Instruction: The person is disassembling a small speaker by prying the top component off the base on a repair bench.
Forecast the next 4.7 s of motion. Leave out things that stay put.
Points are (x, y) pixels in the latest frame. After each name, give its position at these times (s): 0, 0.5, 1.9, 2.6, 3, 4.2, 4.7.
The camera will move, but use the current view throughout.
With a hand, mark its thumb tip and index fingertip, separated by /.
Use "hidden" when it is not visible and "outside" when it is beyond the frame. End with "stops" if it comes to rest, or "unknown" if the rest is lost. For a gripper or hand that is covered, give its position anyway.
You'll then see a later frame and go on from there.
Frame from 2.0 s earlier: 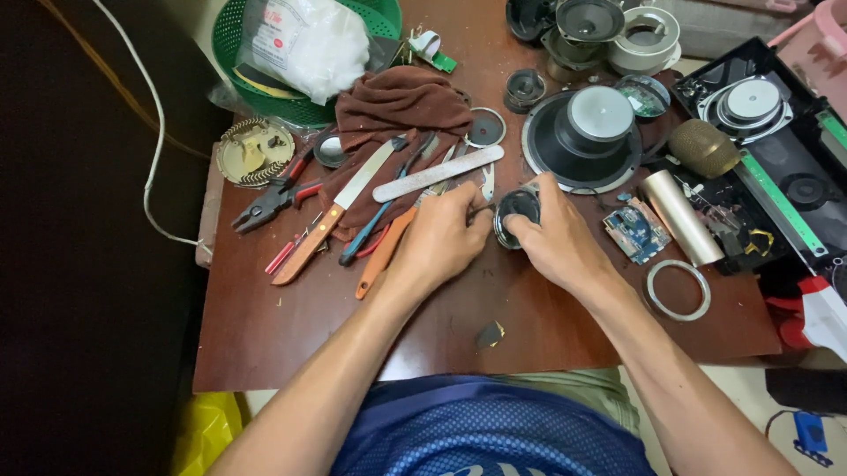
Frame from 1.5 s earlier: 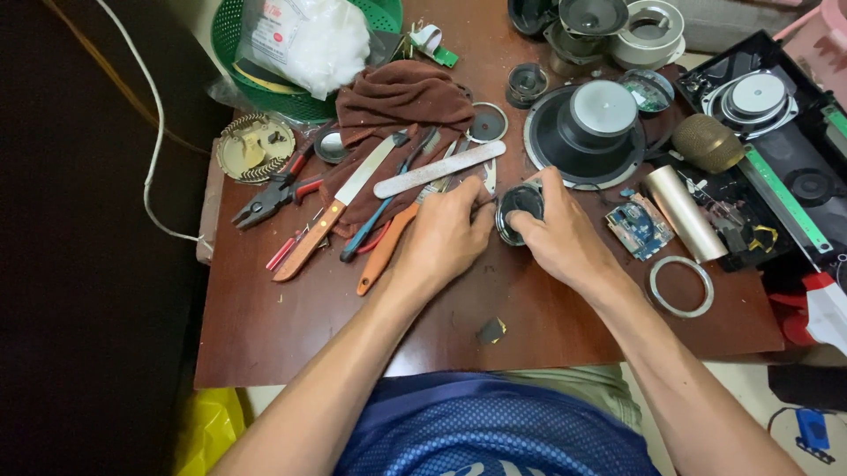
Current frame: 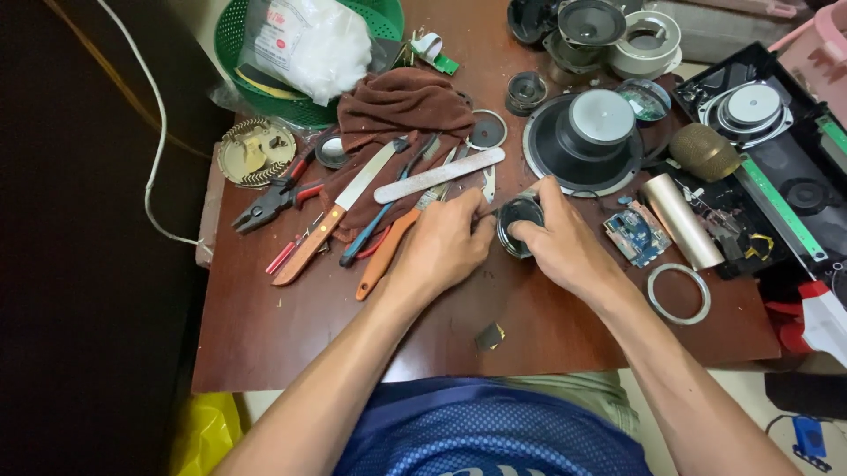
thin black-handled screwdriver: (487, 216) hidden (486, 214) (470, 200) (486, 218) (486, 213) (488, 211)
left hand: (489, 220)/(483, 224) (486, 221)/(487, 216) (487, 223)/(481, 221) (483, 238)/(475, 236) (492, 228)/(485, 223) (489, 224)/(482, 222) (489, 221)/(483, 221)
right hand: (517, 230)/(528, 206) (519, 217)/(546, 171) (523, 213)/(524, 189) stops

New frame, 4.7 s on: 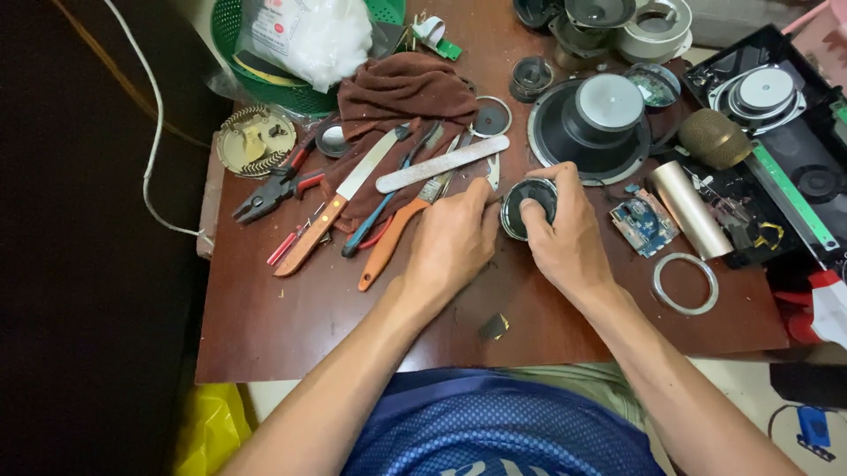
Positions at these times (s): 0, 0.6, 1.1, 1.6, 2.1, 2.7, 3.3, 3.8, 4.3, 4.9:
thin black-handled screwdriver: (492, 201) (491, 199) (494, 203) (490, 201) (489, 198) (492, 191) (472, 191) (465, 195) (465, 195) (494, 227)
left hand: (493, 211)/(487, 211) (495, 208)/(489, 206) (493, 211)/(485, 212) (494, 207)/(488, 207) (494, 204)/(487, 203) (495, 198)/(491, 195) (485, 217)/(477, 207) (458, 214)/(446, 210) (463, 213)/(450, 201) (488, 241)/(484, 236)

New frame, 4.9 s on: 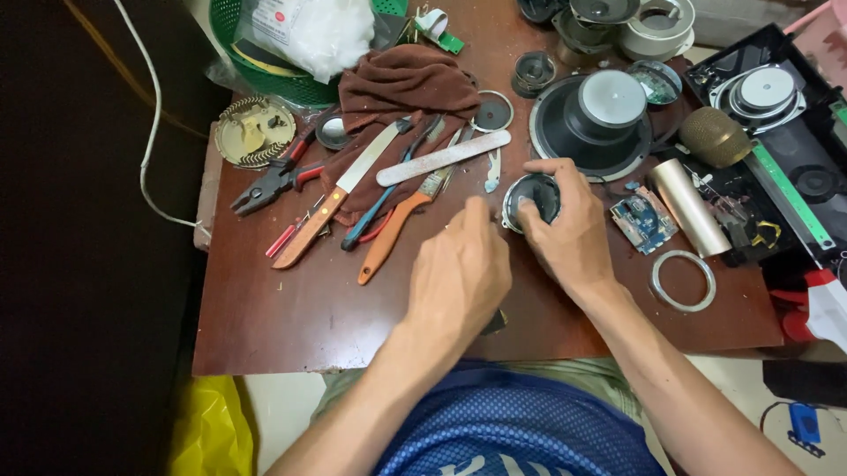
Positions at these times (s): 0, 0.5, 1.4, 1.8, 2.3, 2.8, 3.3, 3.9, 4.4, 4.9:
thin black-handled screwdriver: (495, 221) (498, 224) hidden hidden (484, 206) (480, 207) (495, 232) (484, 250) stops
double-edged razor blade: (464, 227) (464, 227) (464, 227) (464, 227) (464, 227) (464, 227) (464, 227) (476, 202) (476, 208) (480, 203)
left hand: (489, 235)/(484, 230) (498, 235)/(487, 239) (499, 222)/(488, 227) (498, 226)/(487, 225) (489, 220)/(479, 218) (486, 208)/(488, 200) (501, 234)/(484, 235) (467, 208)/(461, 195) (461, 225)/(470, 196) (465, 210)/(464, 192)

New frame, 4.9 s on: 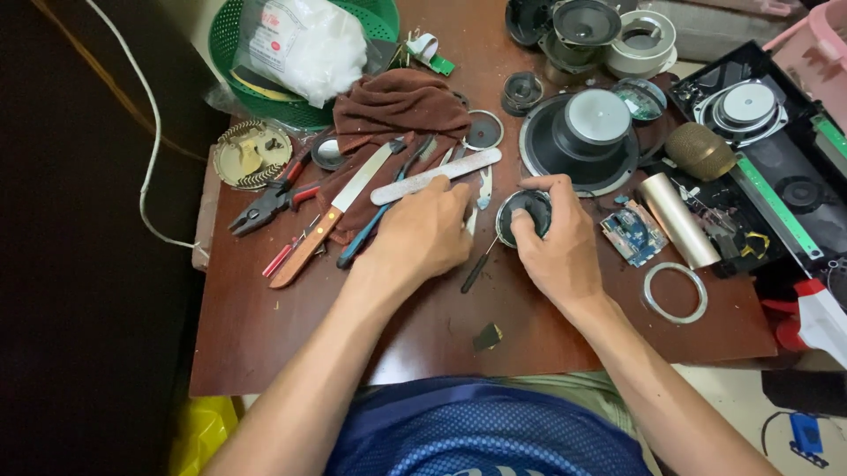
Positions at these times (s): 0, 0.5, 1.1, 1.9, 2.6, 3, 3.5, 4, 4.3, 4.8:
thin black-handled screwdriver: (478, 267) (486, 231) hidden hidden hidden (469, 234) (468, 248) (473, 249) (478, 246) (480, 247)
left hand: (458, 227)/(457, 210) (488, 236)/(482, 234) (484, 220)/(468, 230) (488, 226)/(470, 233) (483, 228)/(477, 219) (489, 229)/(472, 231) (487, 241)/(475, 249) (486, 243)/(476, 251) (487, 239)/(475, 250) (493, 240)/(479, 246)
right hand: (519, 210)/(526, 184) (523, 213)/(517, 187) (520, 215)/(509, 192) (519, 214)/(508, 192) (514, 215)/(527, 179) (502, 247)/(507, 198) (508, 248)/(520, 192) (495, 251)/(529, 195) stops

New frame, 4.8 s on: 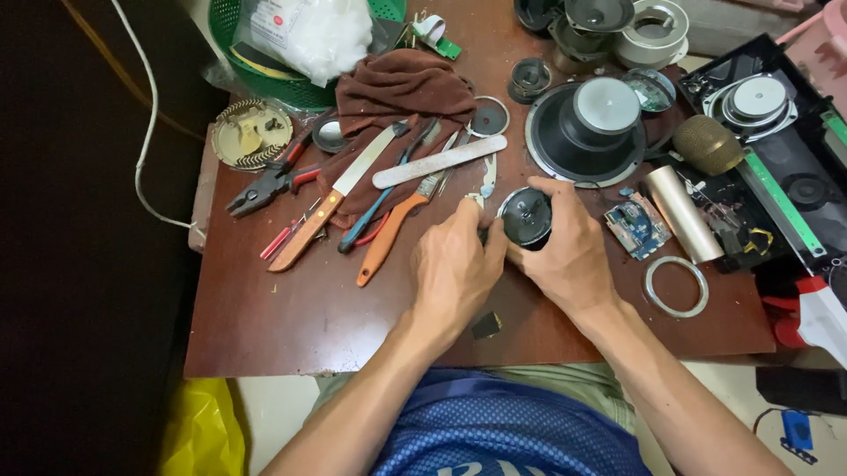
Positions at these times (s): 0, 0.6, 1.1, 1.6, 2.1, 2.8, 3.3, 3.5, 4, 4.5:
thin black-handled screwdriver: (483, 234) (482, 234) (482, 234) (481, 234) (483, 233) (485, 230) (486, 227) (480, 229) (482, 219) (480, 217)
left hand: (496, 228)/(481, 233) (493, 225)/(481, 236) (493, 226)/(479, 237) (493, 224)/(481, 237) (495, 226)/(481, 236) (498, 226)/(486, 233) (503, 222)/(488, 230) (495, 221)/(485, 231) (504, 215)/(487, 220) (501, 210)/(482, 214)

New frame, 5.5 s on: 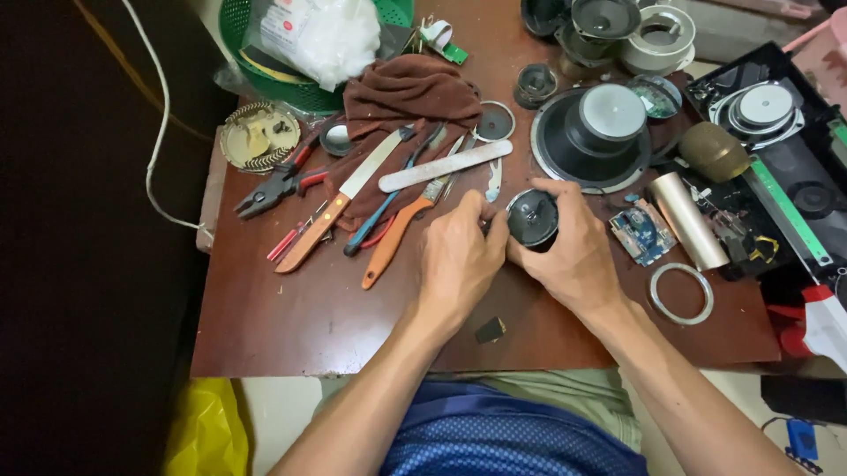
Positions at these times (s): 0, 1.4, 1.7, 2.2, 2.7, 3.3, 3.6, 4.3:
thin black-handled screwdriver: (484, 225) (419, 142) (423, 141) (425, 158) stops
double-edged razor blade: (479, 209) (479, 209) (479, 209) (479, 209) (479, 209) (479, 212) (480, 214) (493, 241)
left hand: (500, 221)/(485, 228) (431, 189)/(433, 151) (436, 190)/(435, 154) (486, 214)/(480, 194) (482, 226)/(467, 215) (469, 225)/(468, 198) (469, 224)/(461, 201) (508, 257)/(462, 220)
right hand: (507, 237)/(537, 183) (508, 231)/(539, 189) (536, 212)/(544, 191) (530, 214)/(543, 193) (530, 216)/(557, 179) stops

